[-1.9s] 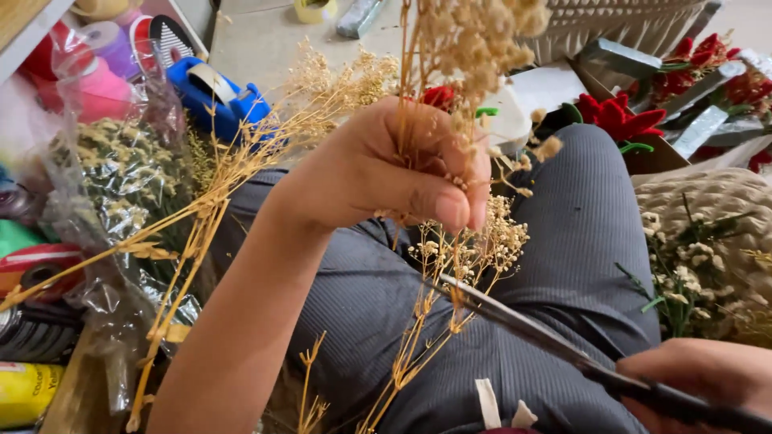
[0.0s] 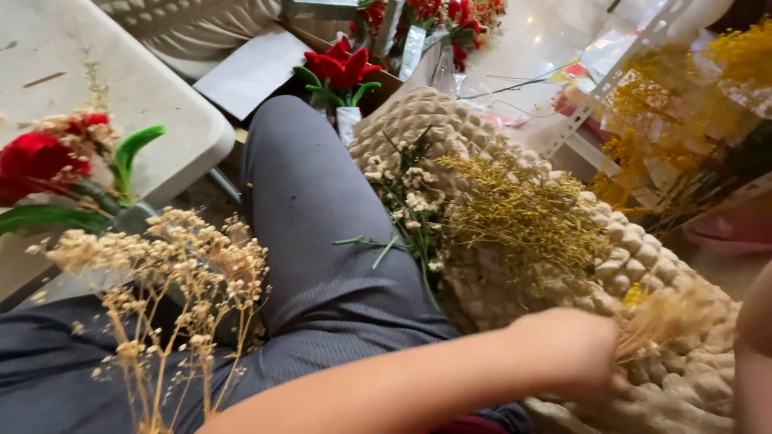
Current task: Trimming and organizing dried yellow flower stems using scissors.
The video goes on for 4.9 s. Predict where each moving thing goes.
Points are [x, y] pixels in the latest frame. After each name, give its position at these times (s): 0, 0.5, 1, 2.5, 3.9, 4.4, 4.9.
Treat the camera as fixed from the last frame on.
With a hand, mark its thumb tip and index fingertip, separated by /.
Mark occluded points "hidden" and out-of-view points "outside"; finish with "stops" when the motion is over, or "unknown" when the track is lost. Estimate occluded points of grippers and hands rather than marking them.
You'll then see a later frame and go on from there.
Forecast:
black-handled scissors: hidden hidden hidden [69, 342] [55, 371] outside outside
branching dried flower stem: [169, 313] [169, 313] [169, 313] [32, 397] [68, 385] outside outside
small bunch of dried sprigs: [657, 323] [612, 351] hidden hidden hidden hidden hidden
left hand: [621, 394]/[587, 367] [473, 400]/[452, 369] outside outside outside outside unknown

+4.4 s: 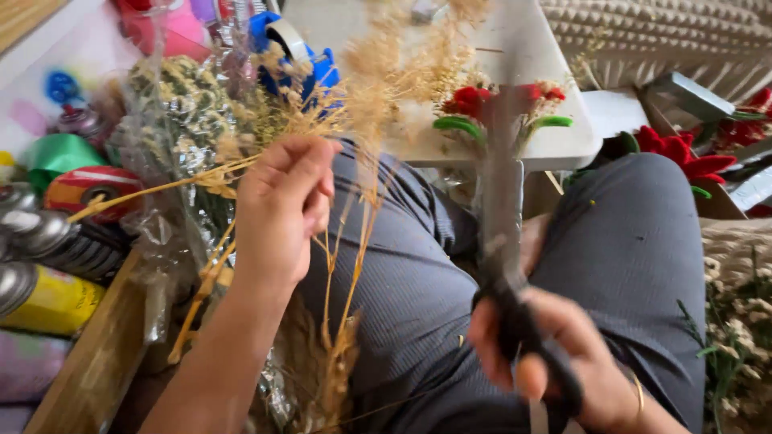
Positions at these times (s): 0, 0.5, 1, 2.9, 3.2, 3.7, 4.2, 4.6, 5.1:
black-handled scissors: [501, 265] [404, 335] [393, 343] [426, 325] [409, 318] [399, 324] [409, 330] [415, 291] [478, 226]
branching dried flower stem: [362, 193] [353, 191] [364, 197] [402, 197] [420, 226] [434, 234] [415, 217] [423, 222] [414, 212]
small bunch of dried sprigs: hidden [182, 132] [195, 111] [246, 114] [283, 130] [334, 165] [257, 128] [258, 121] [196, 120]
left hand: [320, 154]/[331, 150] [267, 142]/[286, 145] [268, 150]/[289, 156] [299, 156]/[312, 173] [328, 176]/[336, 197] [362, 187]/[348, 169] [319, 157]/[314, 167] [326, 166]/[321, 170] [282, 144]/[287, 147]
right hand: [518, 380]/[479, 341] [493, 379]/[457, 415] [494, 370]/[464, 419] [533, 355]/[490, 379] [518, 344]/[475, 397] [485, 364]/[477, 409] [494, 392]/[472, 390] [502, 342]/[453, 381] [566, 281]/[485, 320]

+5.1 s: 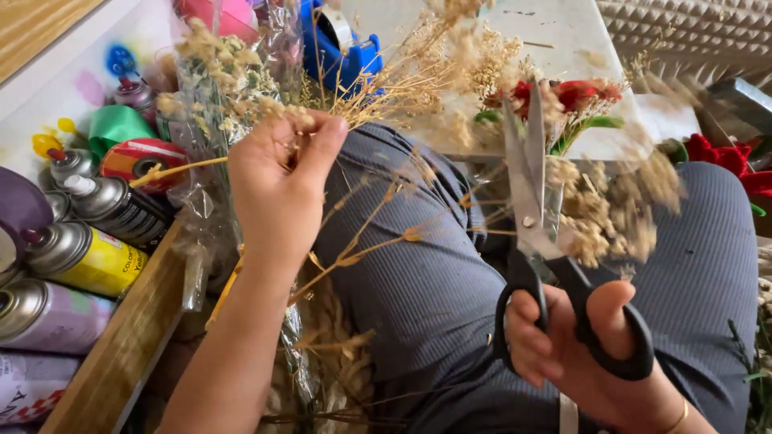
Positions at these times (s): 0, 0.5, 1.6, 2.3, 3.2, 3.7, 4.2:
black-handled scissors: [531, 225] [456, 290] [453, 282] [465, 308] [456, 296] [483, 306] hidden
branching dried flower stem: [464, 205] [471, 201] [467, 205] [469, 195] [471, 205] [488, 257] [488, 257]
small bunch of dried sprigs: [259, 96] [277, 106] [457, 66] [467, 58] [498, 68] [504, 64] [464, 98]
left hand: [339, 126]/[343, 129] [368, 139]/[371, 138] [426, 113]/[404, 110] [424, 91]/[405, 84] [447, 117]/[427, 112] [447, 101]/[425, 103] [429, 153]/[388, 170]
right hand: [627, 291]/[528, 323] [529, 387]/[483, 389] [489, 381]/[489, 378] [516, 403]/[503, 402] [508, 387]/[511, 395] [547, 396]/[553, 406] unknown

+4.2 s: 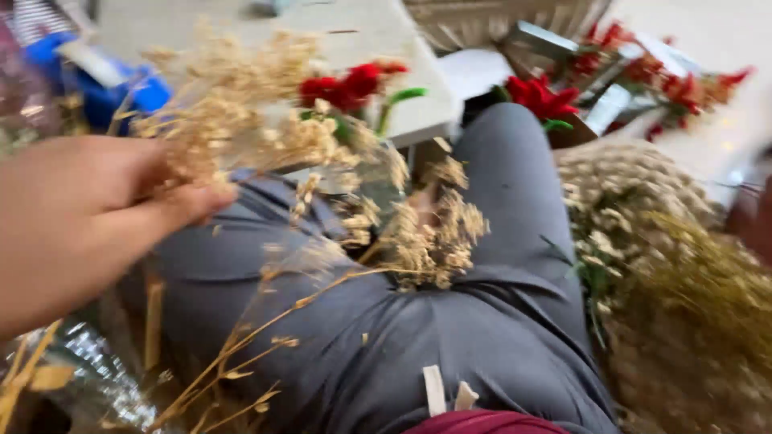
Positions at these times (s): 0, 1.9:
small bunch of dried sprigs: [247, 127] outside
left hand: [228, 195]/[192, 226] outside

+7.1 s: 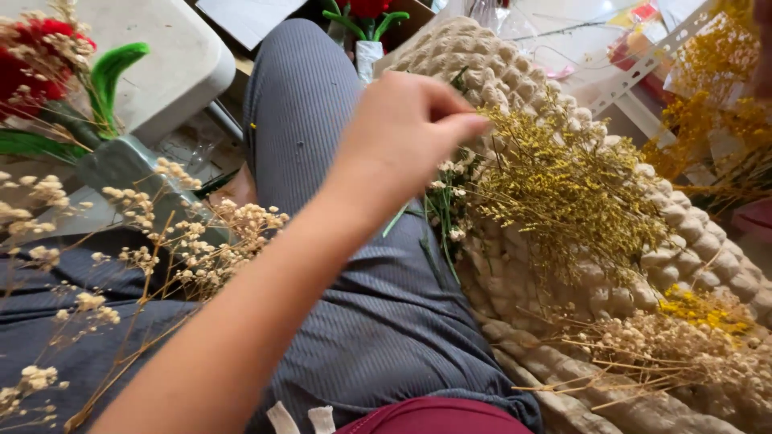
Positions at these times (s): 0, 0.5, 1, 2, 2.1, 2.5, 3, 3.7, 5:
black-handled scissors: hidden hidden [390, 172] outside outside outside outside outside [94, 423]
branching dried flower stem: [145, 283] [145, 283] [145, 283] outside outside outside outside outside outside
left hand: [484, 123]/[479, 133] [36, 212]/[72, 213] outside outside outside outside outside outside outside

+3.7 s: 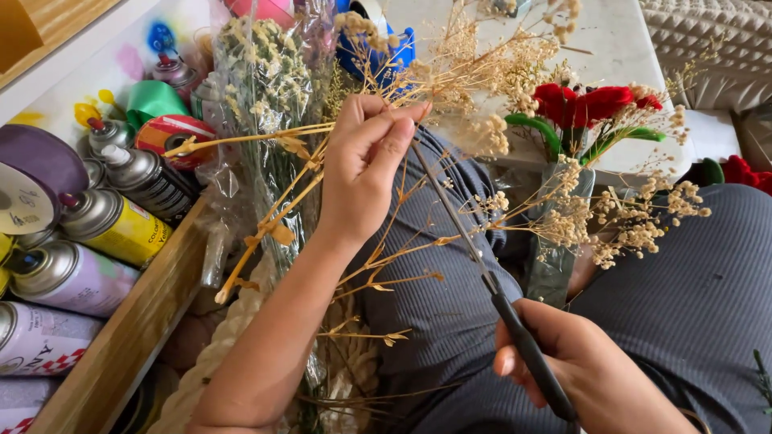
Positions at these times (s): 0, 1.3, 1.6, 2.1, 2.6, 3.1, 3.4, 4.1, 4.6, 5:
black-handled scissors: [479, 257] [495, 278] [500, 267] [501, 265] [514, 271] [515, 288] [502, 294] [514, 284] [512, 294] [509, 290]
small bunch of dried sprigs: [376, 54] [484, 72] [501, 73] [502, 76] [490, 66] [491, 132] [489, 104] [496, 101] [494, 97] [502, 100]
left hand: [410, 123]/[426, 108] [461, 87]/[438, 107] [473, 100]/[449, 121] [472, 108]/[451, 127] [448, 89]/[451, 100] [460, 184]/[454, 181] [460, 159]/[456, 158] [462, 159]/[456, 160] [461, 158]/[454, 163] [469, 162]/[461, 169]
right hand: [502, 351]/[502, 364] [533, 372]/[552, 367] [534, 359]/[567, 357] [538, 360]/[573, 359] [553, 368]/[586, 367] [567, 380]/[584, 383] [557, 357]/[547, 389] [561, 346]/[550, 376] [561, 358]/[544, 382] [555, 355]/[543, 386]

